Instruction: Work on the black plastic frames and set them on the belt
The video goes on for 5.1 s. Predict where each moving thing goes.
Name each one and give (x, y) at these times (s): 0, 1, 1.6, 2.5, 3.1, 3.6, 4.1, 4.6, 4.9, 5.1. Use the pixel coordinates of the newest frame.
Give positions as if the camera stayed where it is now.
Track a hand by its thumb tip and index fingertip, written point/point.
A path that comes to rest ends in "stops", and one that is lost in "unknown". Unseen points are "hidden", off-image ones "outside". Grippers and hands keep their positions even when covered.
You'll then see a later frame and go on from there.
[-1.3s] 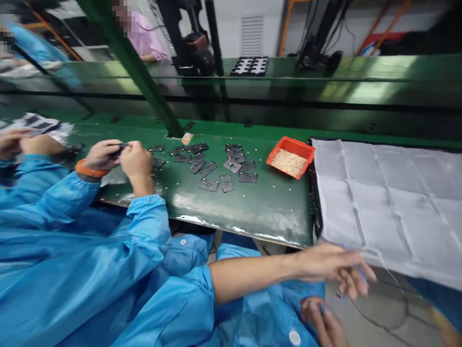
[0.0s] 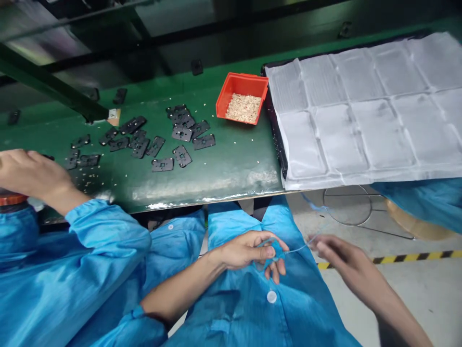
black plastic frame: (182, 156) (182, 156) (182, 156) (182, 156) (193, 157) (216, 144) (217, 150) (220, 152) (223, 154) (225, 153)
left hand: (277, 251)/(288, 253) (253, 223)/(253, 230) (267, 258)/(269, 274) (221, 222)/(224, 216) (188, 172)/(181, 163) (208, 142)/(210, 156) (210, 148)/(209, 162) (214, 149)/(210, 164) (215, 145)/(218, 163) (217, 145)/(220, 162)
right hand: (320, 236)/(314, 236) (263, 235)/(254, 221) (259, 215)/(252, 186) (180, 155)/(173, 154) (190, 155)/(190, 156) (234, 145)/(226, 136) (236, 148)/(223, 144) (241, 152)/(228, 146) (242, 152)/(233, 150) (245, 153)/(236, 151)

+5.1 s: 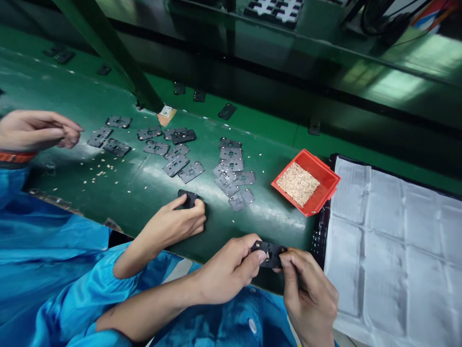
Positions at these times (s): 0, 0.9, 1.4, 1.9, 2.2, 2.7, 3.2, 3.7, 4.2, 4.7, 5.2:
black plastic frame: (268, 254) (279, 256) (293, 249) (291, 244) (284, 241) (277, 242) (277, 240) (279, 253) (278, 260) (270, 265) (272, 272)
left hand: (268, 251)/(259, 264) (267, 241)/(261, 257) (276, 246)/(270, 255) (278, 247)/(272, 253) (272, 241)/(270, 253) (263, 238)/(261, 250) (277, 240)/(269, 256) (279, 254)/(270, 273) (277, 261)/(265, 283) (262, 257)/(264, 274) (261, 261)/(261, 278)
right hand: (287, 262)/(281, 260) (285, 265)/(286, 254) (299, 256)/(301, 244) (295, 250)/(303, 237) (294, 250)/(295, 235) (287, 252)/(288, 238) (291, 250)/(290, 231) (291, 251)/(288, 245) (292, 256)/(287, 254) (287, 268)/(285, 269) (286, 276)/(286, 277)

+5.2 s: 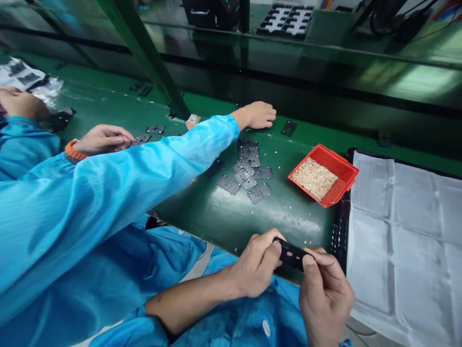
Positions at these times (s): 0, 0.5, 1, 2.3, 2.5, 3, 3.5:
black plastic frame: (292, 254) (290, 255) (283, 252) (261, 202) stops
black plastic frame: (229, 184) (229, 184) (229, 184) (237, 190) (276, 253) (294, 258) (293, 255)
left hand: (282, 240)/(282, 257) (281, 240)/(281, 258) (270, 233)/(267, 252) (232, 193)/(230, 195) (274, 254)/(273, 255) (287, 248)/(282, 261) (287, 250)/(282, 263)
right hand: (307, 257)/(306, 260) (304, 257)/(302, 256) (293, 254)/(290, 246) (287, 246)/(283, 234) (283, 255)/(278, 239) (307, 259)/(299, 244) (307, 256)/(296, 248)

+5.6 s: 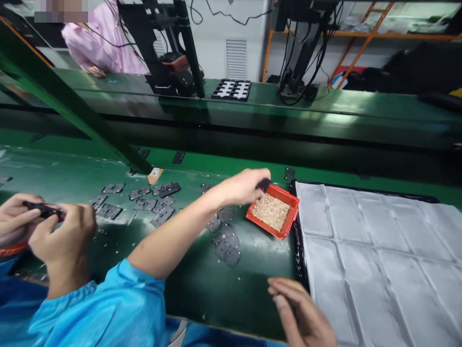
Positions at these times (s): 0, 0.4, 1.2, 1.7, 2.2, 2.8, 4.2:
black plastic frame: (263, 184) (276, 294) (274, 297) (273, 287) (270, 291) (272, 292) (269, 304)
left hand: (260, 192)/(269, 189) (279, 301)/(274, 315) (275, 295)/(267, 309) (269, 288)/(263, 295) (254, 279)/(253, 296) (258, 292)/(265, 297) (253, 291)/(253, 313)
right hand: (281, 296)/(272, 287) (288, 298)/(296, 281) (293, 305)/(286, 297) (293, 297)/(295, 283) (277, 305)/(274, 299) (279, 302)/(278, 298) (278, 303)/(279, 309)

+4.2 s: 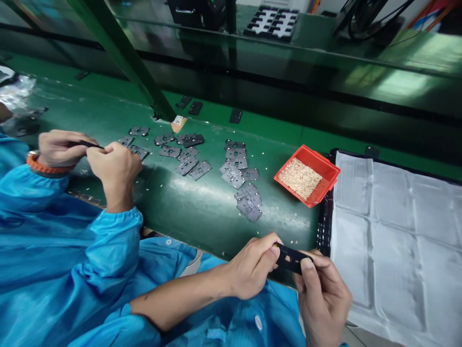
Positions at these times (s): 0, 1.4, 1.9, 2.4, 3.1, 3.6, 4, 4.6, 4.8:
black plastic frame: (292, 258) (272, 259) (257, 215) stops
black plastic frame: (200, 170) hidden hidden (201, 169) (238, 206) (293, 245) (295, 250) (300, 247) (298, 248)
left hand: (281, 245)/(277, 262) (261, 246)/(260, 262) (259, 165)/(256, 161) (203, 171)/(203, 168) (233, 208)/(233, 210) (300, 246)/(291, 261) (302, 248)/(292, 263) (291, 239)/(285, 250) (285, 235)/(279, 249)
right hand: (302, 260)/(301, 265) (282, 249)/(279, 260) (263, 229)/(272, 210) (252, 237)/(253, 222) (273, 243)/(274, 227) (305, 259)/(309, 247) (308, 262)/(311, 251) (309, 255)/(311, 246) (301, 256)/(301, 249)

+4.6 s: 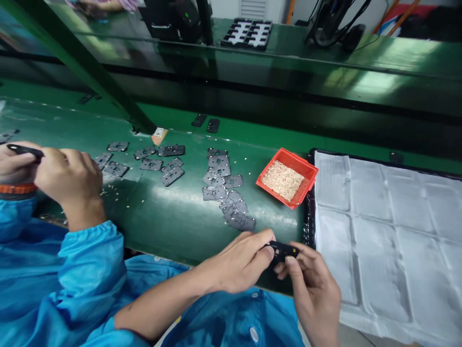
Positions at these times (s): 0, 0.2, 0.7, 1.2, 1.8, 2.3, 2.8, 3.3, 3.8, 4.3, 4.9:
black plastic frame: (281, 252) (280, 253) (278, 254) (279, 250) (274, 257) (271, 260) (263, 255) (246, 229) (253, 214) stops
black plastic frame: (173, 175) (173, 175) (173, 175) (173, 175) (173, 175) (173, 175) (173, 175) (173, 175) (173, 174) (200, 191) (278, 253)
left hand: (271, 244)/(266, 257) (265, 241)/(260, 256) (262, 249)/(260, 257) (266, 241)/(263, 256) (257, 239)/(255, 261) (254, 248)/(254, 269) (244, 246)/(242, 266) (221, 233)/(227, 228) (172, 180)/(165, 175) (192, 193)/(195, 193) (281, 257)/(273, 259)
right hand: (291, 259)/(293, 249) (283, 261)/(283, 253) (283, 263)/(283, 254) (285, 257)/(281, 248) (279, 266)/(275, 253) (282, 259)/(274, 262) (268, 246)/(267, 257) (247, 229)/(253, 219) (246, 235)/(261, 216) (256, 252)/(259, 231) (290, 262)/(296, 249)

